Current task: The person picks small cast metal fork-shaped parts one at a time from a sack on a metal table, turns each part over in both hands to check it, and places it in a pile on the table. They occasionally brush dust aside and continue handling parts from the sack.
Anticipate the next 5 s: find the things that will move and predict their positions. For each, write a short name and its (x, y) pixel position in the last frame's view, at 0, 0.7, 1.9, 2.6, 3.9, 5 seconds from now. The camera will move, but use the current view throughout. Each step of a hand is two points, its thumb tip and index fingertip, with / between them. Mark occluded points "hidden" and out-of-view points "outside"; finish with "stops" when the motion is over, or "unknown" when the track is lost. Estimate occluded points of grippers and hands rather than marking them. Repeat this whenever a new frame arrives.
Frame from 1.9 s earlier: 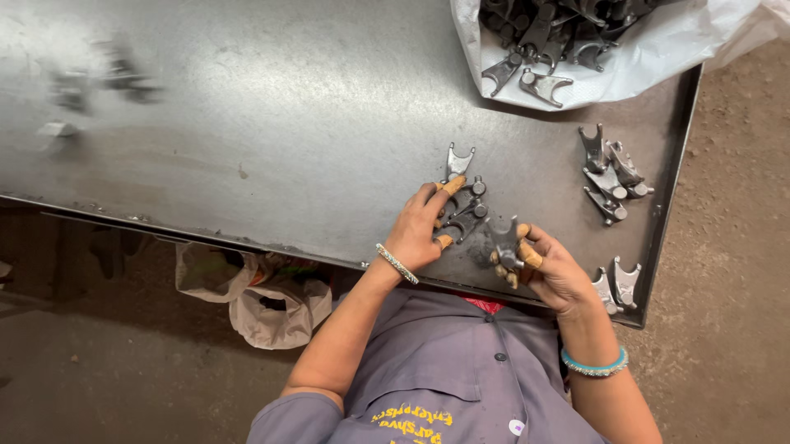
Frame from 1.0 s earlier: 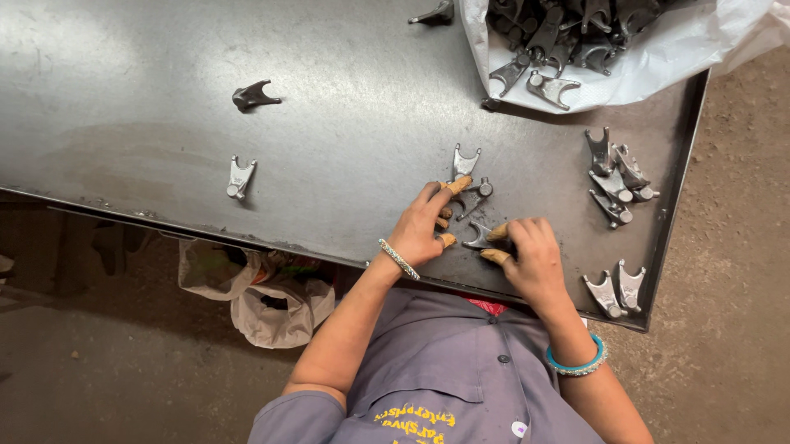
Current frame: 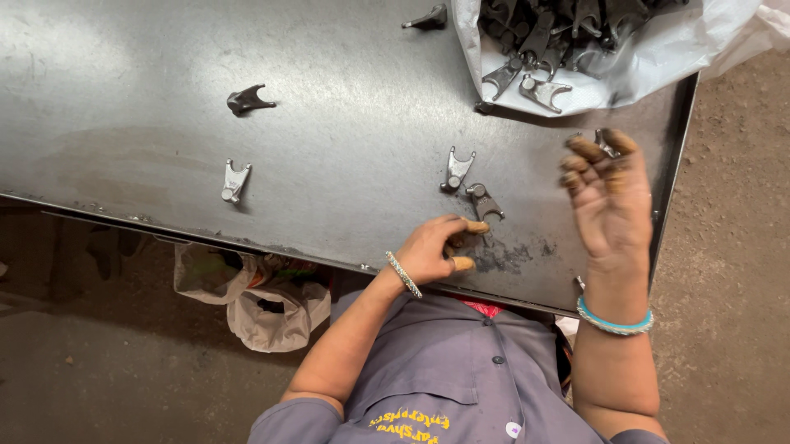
cast metal fork: (484, 202) (522, 227) hidden hidden hidden hidden
cast metal fork: (457, 170) (460, 168) (452, 172) (464, 210) stops
cast metal fork: (484, 109) (484, 109) (496, 100) (509, 192) (531, 219) hidden
cast metal fork: (427, 20) (427, 20) (427, 20) (452, 69) (450, 207) (502, 213)
cast metal fork: (249, 100) (249, 100) (249, 100) (249, 100) (249, 100) (333, 132)
cast metal fork: (235, 181) (235, 181) (235, 181) (235, 181) (234, 180) (326, 117)
left hand: (469, 266)/(483, 227) (458, 207)/(459, 173) (477, 204)/(475, 174) (453, 79)/(462, 47) (263, 201)/(198, 154) (338, 157)/(332, 103)
right hand: (613, 154)/(610, 138) (537, 221)/(537, 200) (469, 98)/(524, 61) (515, 210)/(538, 187) (548, 232)/(537, 220) (510, 232)/(520, 213)

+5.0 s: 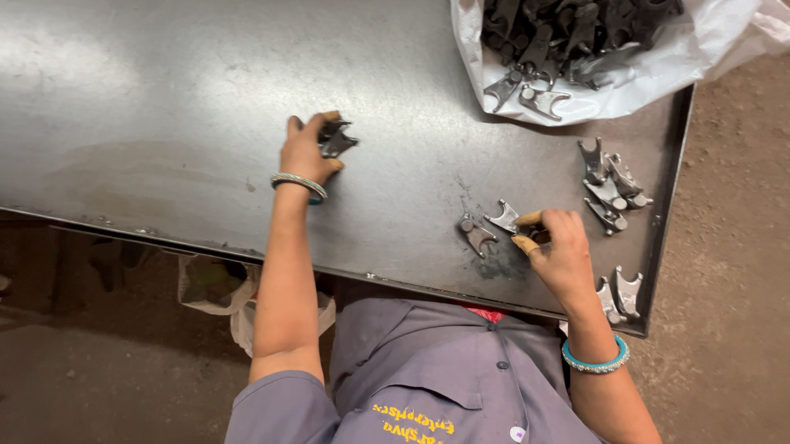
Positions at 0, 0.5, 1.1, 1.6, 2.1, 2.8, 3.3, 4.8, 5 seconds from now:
cast metal fork: (476, 234) (476, 234) (476, 234) (469, 235) (509, 247) hidden hidden hidden hidden
cast metal fork: (505, 220) (516, 220) (520, 236) hidden hidden hidden hidden hidden hidden
cast metal fork: (337, 143) (446, 200) (458, 213) (455, 213) (459, 213) (477, 219) stops
cast metal fork: (330, 128) (448, 188) (460, 200) (460, 200) (462, 200) (486, 233) (509, 243) hidden hidden
cast metal fork: hidden hidden hidden hidden hidden (471, 173) (471, 173) (489, 226) (496, 239)
cast metal fork: hidden hidden hidden hidden hidden (422, 60) (434, 63) (480, 186) (480, 186)
cast metal fork: hidden hidden hidden hidden hidden (310, 159) (310, 159) (315, 145) (322, 135)
left hand: (342, 167)/(335, 114) (430, 213)/(447, 173) (443, 224)/(461, 184) (443, 223)/(460, 184) (446, 224)/(460, 183) (452, 221)/(449, 186) (455, 92)/(442, 36) (362, 167)/(310, 107) (393, 172)/(358, 104)
right hand: (513, 238)/(522, 220) (532, 233)/(534, 220) (539, 233)/(536, 221) (457, 245)/(472, 219) (521, 237)/(511, 223) (463, 254)/(475, 227) (512, 267)/(520, 251) (487, 244)/(498, 199) (499, 255)/(513, 225)

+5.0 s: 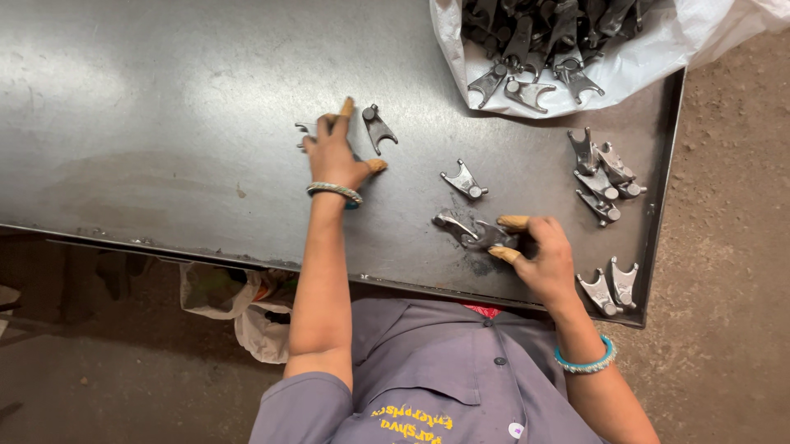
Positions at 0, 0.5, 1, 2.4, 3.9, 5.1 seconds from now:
cast metal fork: (454, 226) (454, 226) (454, 226) (454, 226) (506, 238) hidden
cast metal fork: (490, 234) (509, 237) (503, 232) hidden hidden hidden
cast metal fork: (464, 181) (464, 181) (464, 181) (497, 235) hidden hidden
cast metal fork: (378, 127) (411, 162) (440, 190) (453, 208) (453, 208) (521, 235)
cast metal fork: (309, 138) (377, 152) hidden (493, 207) stops
cast metal fork: hidden (328, 141) (328, 141) (394, 172) (444, 199) (482, 202)
left hand: (384, 171)/(346, 104) (431, 176)/(409, 142) (457, 206)/(442, 171) (395, 192)/(389, 155) (452, 236)/(440, 178) (484, 246)/(486, 197)
right hand: (494, 250)/(507, 220) (543, 236)/(517, 238) (537, 224)/(514, 234) (525, 223)/(512, 228) (530, 233)/(526, 205) (546, 247)/(557, 219)

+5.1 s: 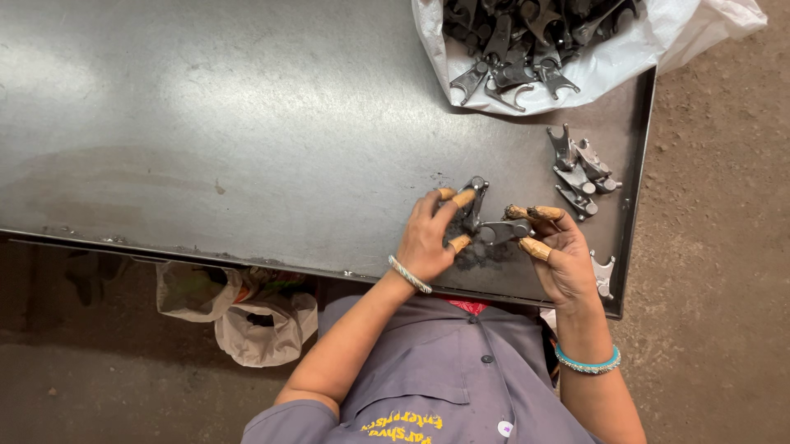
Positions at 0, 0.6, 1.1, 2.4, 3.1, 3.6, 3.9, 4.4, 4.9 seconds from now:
cast metal fork: (504, 231) (483, 241) (488, 237) hidden hidden hidden hidden hidden hidden
cast metal fork: (475, 206) (475, 206) (475, 206) (485, 227) (299, 213) hidden hidden hidden hidden
cast metal fork: (467, 197) (467, 197) (467, 197) (467, 197) (471, 197) (478, 196) (469, 197) (476, 214) (477, 234)
left hand: (467, 241)/(469, 192) (465, 232)/(470, 224) (464, 224)/(462, 230) (457, 232)/(452, 210) (297, 198)/(292, 206) outside (212, 92)/(194, 85) (394, 189)/(389, 173) (454, 218)/(461, 201)
right hand: (527, 242)/(537, 214) (509, 234)/(498, 226) (520, 228)/(494, 240) (502, 245)/(513, 215) (483, 211)/(466, 179) (490, 209)/(485, 180) (477, 210)/(473, 181) (467, 229)/(503, 197) (493, 244)/(497, 227)

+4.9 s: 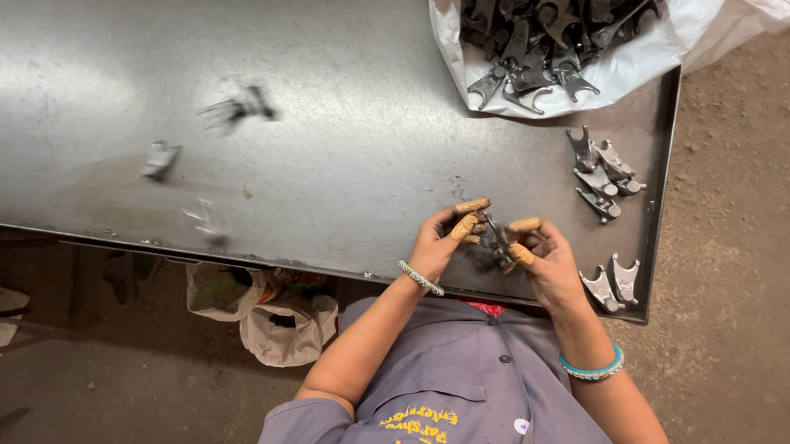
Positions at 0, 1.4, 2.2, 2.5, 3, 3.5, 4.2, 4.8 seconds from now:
cast metal fork: (496, 237) (68, 64) hidden hidden hidden hidden hidden hidden
cast metal fork: hidden (248, 167) (275, 186) (319, 226) (401, 233) (450, 202) (446, 206) (441, 201)
cast metal fork: hidden (361, 260) (361, 260) (356, 261) (415, 248) (465, 224) stops
cast metal fork: hidden (441, 65) (441, 65) (440, 65) (487, 183) (499, 242) (498, 241) (509, 240)
cast metal fork: hidden (457, 94) (457, 94) (475, 125) (505, 178) (536, 233) hidden hidden
left hand: (473, 221)/(480, 204) (28, 46)/outside (317, 195)/(268, 164) (358, 255)/(310, 196) (401, 249)/(396, 200) (456, 227)/(451, 179) (446, 222)/(435, 193) (461, 222)/(453, 201)
right hand: (513, 247)/(516, 230) (471, 231)/(474, 203) (428, 171)/(433, 134) (409, 101)/(435, 70) (486, 214)/(483, 188) (528, 260)/(531, 239) (502, 255)/(510, 220) (513, 255)/(536, 234)

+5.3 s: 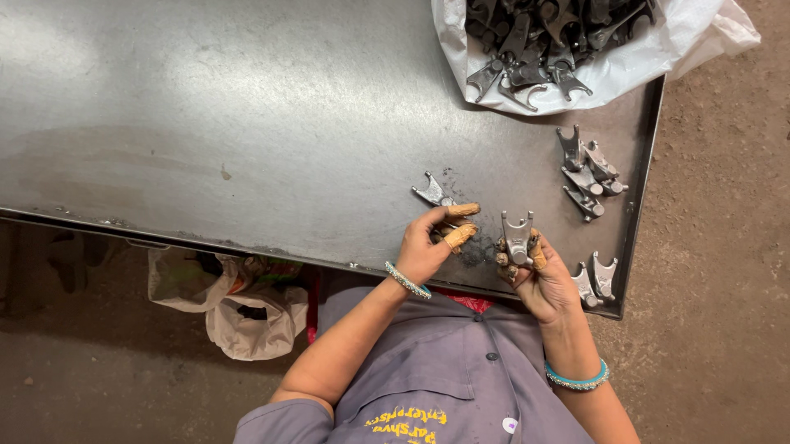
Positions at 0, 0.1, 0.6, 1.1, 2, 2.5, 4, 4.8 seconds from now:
cast metal fork: (458, 220) (458, 220) (458, 220) (458, 220) (458, 220) (458, 220) (490, 239) (488, 220)
cast metal fork: (517, 237) (515, 238) (521, 244) (523, 236) (500, 241) hidden hidden hidden
left hand: (466, 232)/(471, 210) (472, 232)/(477, 209) (482, 260)/(467, 248) (479, 188)/(478, 171) (473, 237)/(479, 231) (427, 206)/(428, 197) (467, 229)/(474, 220) (418, 224)/(410, 212)
right hand: (529, 241)/(520, 230) (528, 240)/(516, 231) (504, 278)/(508, 263) (508, 254)/(537, 236) (533, 244)/(505, 239) (507, 234)/(502, 231) (517, 253)/(530, 223) (491, 244)/(502, 231)

